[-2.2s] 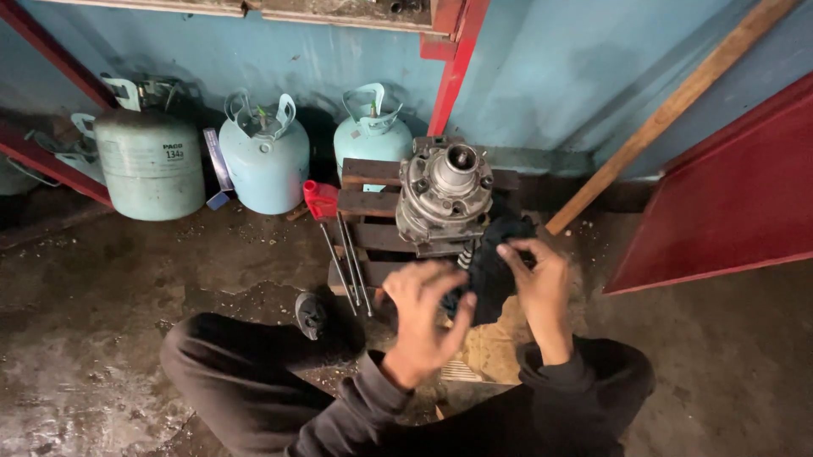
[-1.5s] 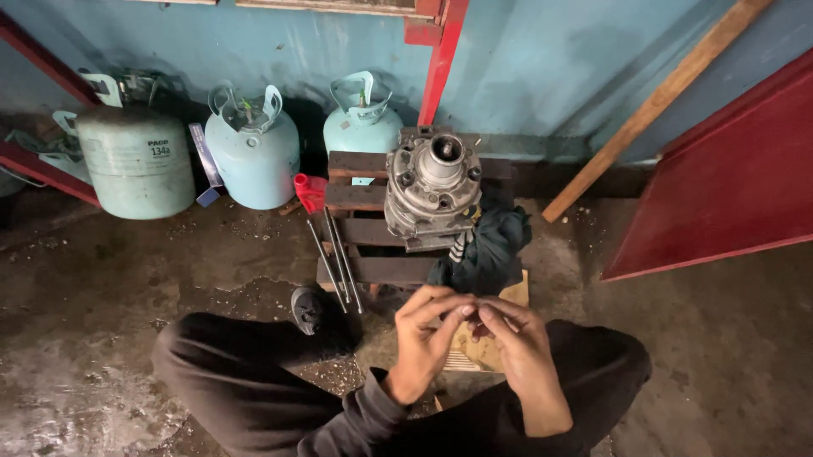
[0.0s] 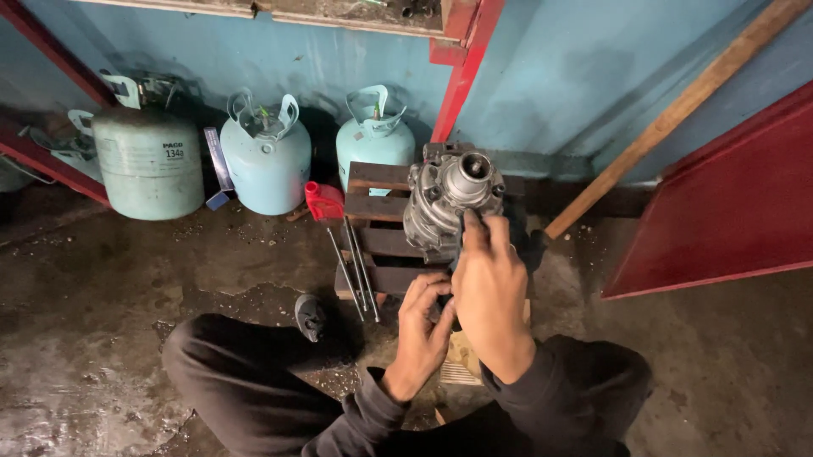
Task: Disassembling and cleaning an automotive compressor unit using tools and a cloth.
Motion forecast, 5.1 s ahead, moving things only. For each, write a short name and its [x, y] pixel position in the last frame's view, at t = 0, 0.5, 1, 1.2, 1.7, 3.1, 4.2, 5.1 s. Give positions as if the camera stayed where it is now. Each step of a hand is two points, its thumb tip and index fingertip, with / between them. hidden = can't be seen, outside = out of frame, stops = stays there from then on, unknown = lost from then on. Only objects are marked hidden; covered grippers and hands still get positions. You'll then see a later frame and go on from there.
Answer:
dark cloth rag: [460, 249] [483, 246] [484, 252] [490, 258] [484, 242] [493, 270] [493, 270] [486, 269]
left hand: [457, 306]/[456, 291] [461, 302]/[462, 294] [470, 304]/[469, 297] [470, 304]/[469, 297] [469, 301]/[469, 294] [470, 305]/[470, 298] [465, 299]/[465, 292] [461, 287]/[461, 274]
right hand: [470, 254]/[472, 215] [464, 265]/[462, 244] [483, 246]/[502, 236] [491, 239]/[512, 237] [481, 243]/[482, 213] [489, 236]/[471, 217] [513, 227]/[502, 214] [491, 257]/[508, 235]

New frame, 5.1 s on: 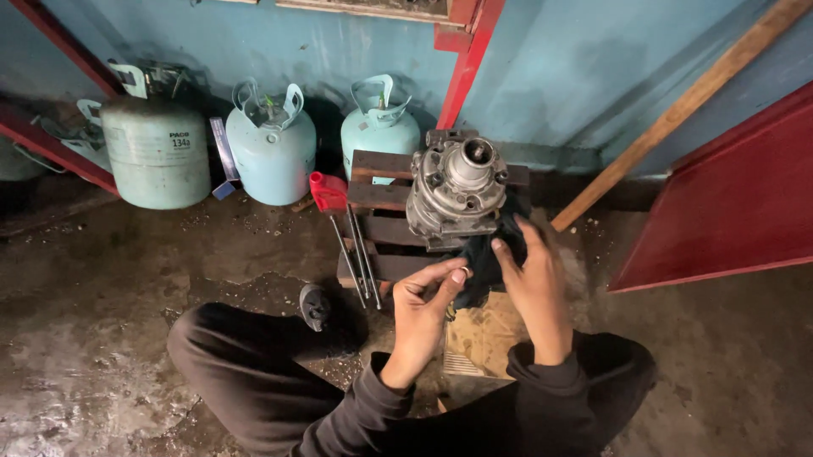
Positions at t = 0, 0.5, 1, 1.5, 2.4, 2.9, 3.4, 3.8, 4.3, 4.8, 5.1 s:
long steel bolt: [367, 261] [367, 261] [367, 261] [367, 261] [376, 258] [403, 282] [411, 292] [409, 303] stops
small metal washer: [466, 272] [465, 292] [459, 314] hidden hidden hidden hidden hidden [470, 202] stops
left hand: [464, 272]/[464, 259] [465, 298]/[459, 278] [460, 323]/[452, 314] [363, 293]/[362, 285] [351, 270]/[344, 264] [380, 296]/[367, 274] [413, 307]/[427, 294] [408, 313]/[423, 310] [405, 318]/[419, 313] stops
right hand: [495, 244]/[512, 222] [494, 289]/[501, 270] [469, 328]/[465, 316] [428, 327]/[424, 321] [387, 304]/[382, 302] [425, 342]/[417, 339] [450, 360]/[444, 350] [485, 281]/[490, 266] [471, 217]/[470, 202] [470, 220]/[467, 200] [471, 213]/[471, 199]

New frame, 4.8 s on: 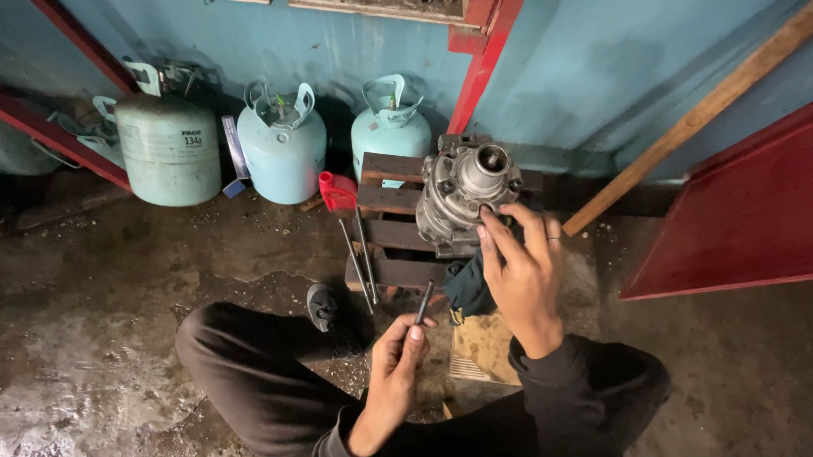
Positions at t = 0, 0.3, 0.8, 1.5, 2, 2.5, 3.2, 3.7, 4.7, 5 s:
dark cloth rag: [471, 283] [471, 283] [471, 283] [471, 283] [471, 283] [564, 258] [554, 266] [564, 259] [551, 263] [555, 262]
long steel bolt: [419, 317] [418, 320] [421, 320] [426, 319] [499, 304] [543, 261] [517, 279] [516, 289] [513, 310] [507, 307]
left hand: [421, 330]/[436, 325] [420, 331]/[435, 326] [420, 332]/[437, 328] [425, 331]/[441, 326] [498, 324]/[500, 327] [506, 289]/[498, 250] [484, 292]/[474, 292] [514, 294]/[519, 286] [487, 261]/[503, 272] [493, 261]/[510, 266]
right hand: [484, 229]/[481, 209] [485, 223]/[486, 208] [487, 225]/[485, 214] [517, 249]/[528, 228] [511, 346]/[486, 320] [538, 304]/[520, 314] [516, 324]/[499, 332] [512, 315]/[493, 313] [517, 334]/[521, 360] [508, 333]/[501, 362]

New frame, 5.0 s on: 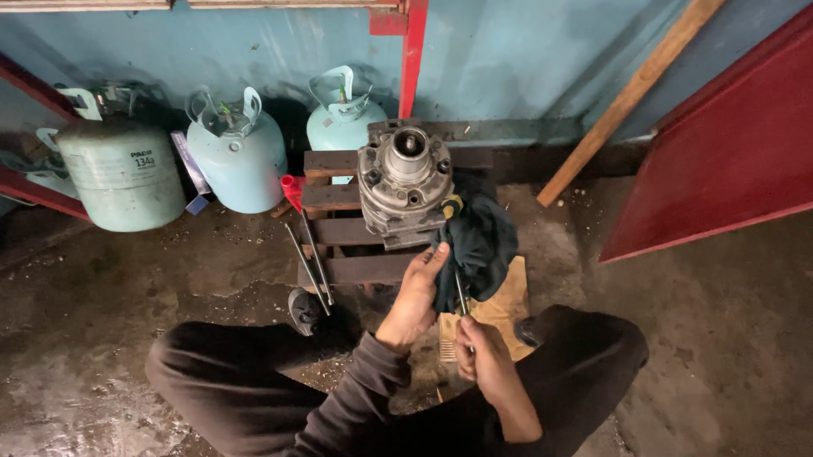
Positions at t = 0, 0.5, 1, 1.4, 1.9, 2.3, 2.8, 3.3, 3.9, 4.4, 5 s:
long steel bolt: [460, 292] [468, 276] [474, 274] [470, 281] [478, 284] [477, 277] [487, 275] [542, 293] [537, 301] [505, 269] [501, 278]
left hand: [443, 248]/[463, 250] [451, 248]/[468, 244] [451, 249]/[467, 244] [453, 245]/[468, 243] [453, 244]/[470, 241] [451, 245]/[467, 240] [446, 241]/[463, 240] [443, 240]/[463, 241] [449, 242]/[469, 239] [470, 248]/[473, 238] [472, 252]/[479, 234]
right hand: [472, 317]/[469, 346] [478, 305]/[472, 318] [486, 302]/[484, 313] [489, 299]/[472, 309] [500, 294]/[480, 308] [489, 304]/[490, 291] [514, 308]/[510, 289] [552, 329]/[560, 313] [552, 339]/[568, 321] [521, 305]/[527, 288] [527, 311]/[516, 307]

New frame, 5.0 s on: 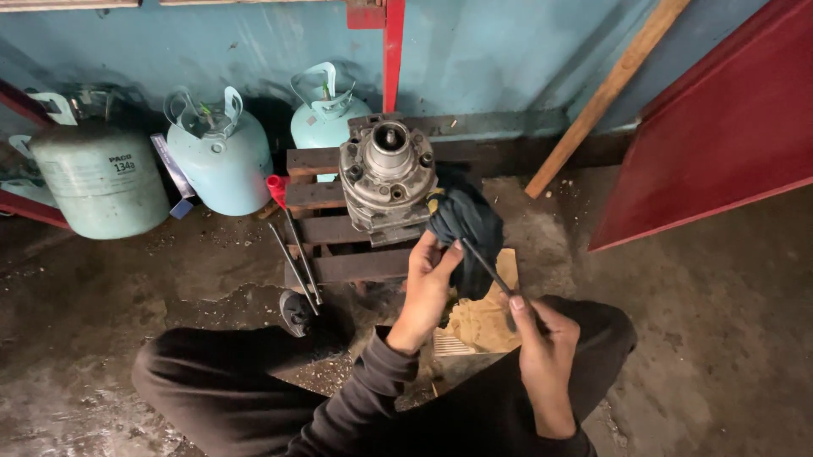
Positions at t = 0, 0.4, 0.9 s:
left hand: [459, 245]/[466, 226] [463, 243]/[478, 240] [464, 238]/[470, 217]

